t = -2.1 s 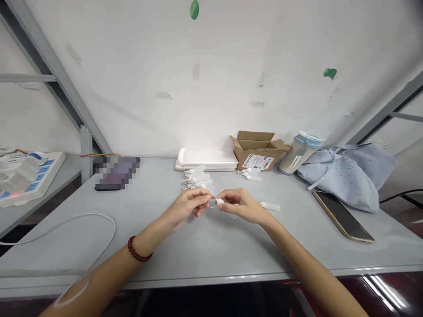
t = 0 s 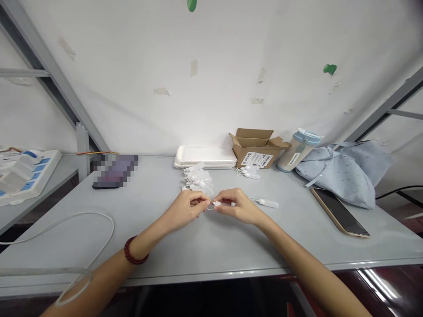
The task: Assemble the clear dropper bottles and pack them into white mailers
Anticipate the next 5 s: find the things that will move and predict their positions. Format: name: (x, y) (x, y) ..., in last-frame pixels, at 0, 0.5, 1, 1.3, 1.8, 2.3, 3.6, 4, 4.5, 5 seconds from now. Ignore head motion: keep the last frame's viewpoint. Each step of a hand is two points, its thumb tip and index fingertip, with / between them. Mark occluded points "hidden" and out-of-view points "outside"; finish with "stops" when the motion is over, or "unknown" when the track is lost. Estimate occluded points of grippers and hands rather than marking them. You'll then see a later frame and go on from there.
clear dropper bottle with white cap: (223, 204) (227, 197) (235, 193) (229, 190) (226, 190) (223, 183) (222, 186) (222, 186) (223, 185) (219, 185)
right hand: (215, 207)/(213, 208) (219, 198)/(220, 202) (221, 193)/(220, 197) (221, 191)/(219, 194) (220, 190)/(217, 190) (224, 185)/(220, 185) (221, 188)/(219, 188) (224, 183)/(222, 191) (227, 180)/(224, 190) (224, 184)/(220, 187)

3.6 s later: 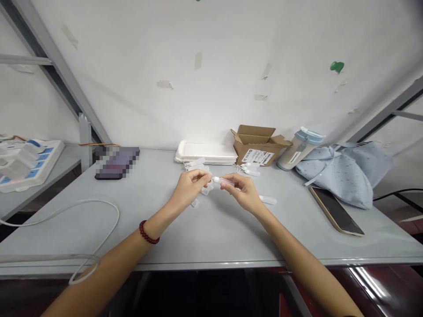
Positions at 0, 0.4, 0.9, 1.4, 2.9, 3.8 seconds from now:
clear dropper bottle with white cap: (268, 200) (268, 200) (268, 200) (268, 200) (240, 182) (233, 187)
left hand: (213, 175)/(212, 180) (215, 178)/(212, 186) (209, 172)/(211, 178) (208, 172)/(205, 179) (209, 180)/(211, 172) (217, 186)/(219, 186)
right hand: (222, 182)/(219, 183) (225, 178)/(222, 185) (227, 175)/(224, 185) (224, 178)/(220, 182) (235, 183)/(233, 184) (227, 187)/(223, 187)

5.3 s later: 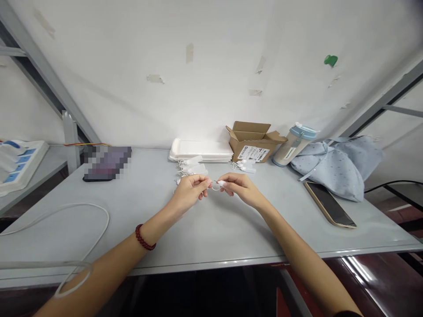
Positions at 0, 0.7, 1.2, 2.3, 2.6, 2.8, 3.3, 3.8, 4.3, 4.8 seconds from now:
clear dropper bottle with white cap: (226, 185) (226, 185) (225, 187) (221, 189) (221, 188) (222, 186) (222, 188) (218, 191) (211, 172) (196, 161)
left hand: (214, 180)/(213, 187) (214, 181)/(213, 187) (213, 183)/(212, 188) (213, 187)/(211, 192) (215, 185)/(212, 188) (215, 186)/(212, 181) (213, 187)/(211, 192) (212, 192)/(210, 197) (200, 173)/(197, 178) (187, 163)/(185, 166)
right hand: (223, 183)/(218, 186) (222, 184)/(217, 188) (220, 187)/(215, 187) (216, 189)/(215, 186) (216, 187)/(217, 185) (218, 184)/(219, 183) (216, 188)/(217, 189) (214, 192)/(214, 193) (226, 175)/(225, 170) (244, 170)/(242, 165)

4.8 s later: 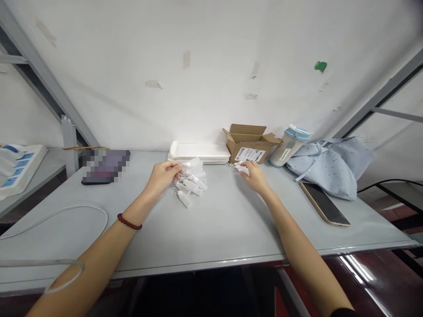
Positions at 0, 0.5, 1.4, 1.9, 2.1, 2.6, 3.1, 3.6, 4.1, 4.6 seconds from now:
clear dropper bottle with white cap: (244, 169) (246, 171) (226, 180) (223, 183) (222, 186) stops
left hand: (185, 165)/(183, 168) (184, 165)/(185, 169) (207, 185)/(209, 176) (207, 182)/(208, 187) (208, 180)/(207, 189) (208, 180)/(206, 190) (209, 182)/(207, 191) (214, 190)/(210, 200) (209, 181)/(208, 192) (208, 184)/(205, 191)
right hand: (241, 172)/(239, 167) (244, 175)/(241, 169) (220, 180)/(218, 178) (218, 183)/(216, 184) (216, 185)/(214, 186) (216, 187)/(214, 187) (214, 186)/(213, 188) (212, 191)/(214, 192) (215, 186)/(213, 187) (215, 186)/(214, 187)

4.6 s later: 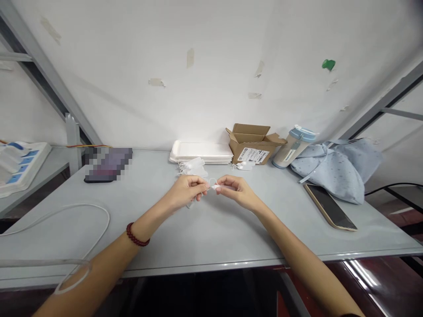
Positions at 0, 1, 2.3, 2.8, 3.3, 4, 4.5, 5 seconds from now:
clear dropper bottle with white cap: (221, 188) (195, 185) hidden hidden hidden hidden hidden hidden
clear dropper bottle with white cap: hidden hidden (244, 167) (241, 172) (229, 173) (219, 184) stops
left hand: (210, 185)/(207, 191) (182, 184)/(176, 191) (186, 174)/(180, 184) (188, 175)/(184, 185) (198, 177)/(197, 182) (204, 180)/(204, 186) stops
right hand: (217, 187)/(217, 187) (245, 172)/(241, 167) (244, 175)/(243, 167) (242, 175)/(239, 168) (230, 173)/(227, 173) (222, 184)/(218, 185) stops

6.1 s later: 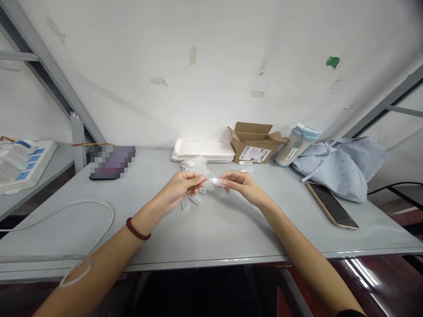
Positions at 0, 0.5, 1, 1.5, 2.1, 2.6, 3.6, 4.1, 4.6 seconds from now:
clear dropper bottle with white cap: (219, 181) (219, 182) (219, 182) (218, 183) (215, 186) (218, 181) (217, 185) (198, 163) (198, 165)
left hand: (207, 177)/(203, 186) (208, 178)/(204, 185) (208, 178)/(202, 187) (206, 178)/(202, 187) (208, 181)/(204, 189) (206, 177)/(204, 185) (206, 180)/(204, 188) (188, 166)/(187, 173) (189, 170)/(187, 175)
right hand: (223, 182)/(219, 182) (223, 182)/(219, 182) (222, 183)/(219, 184) (221, 183)/(216, 185) (216, 186)/(212, 184) (218, 182)/(214, 180) (217, 185)/(213, 183) (239, 167)/(236, 169) (253, 174)/(242, 170)

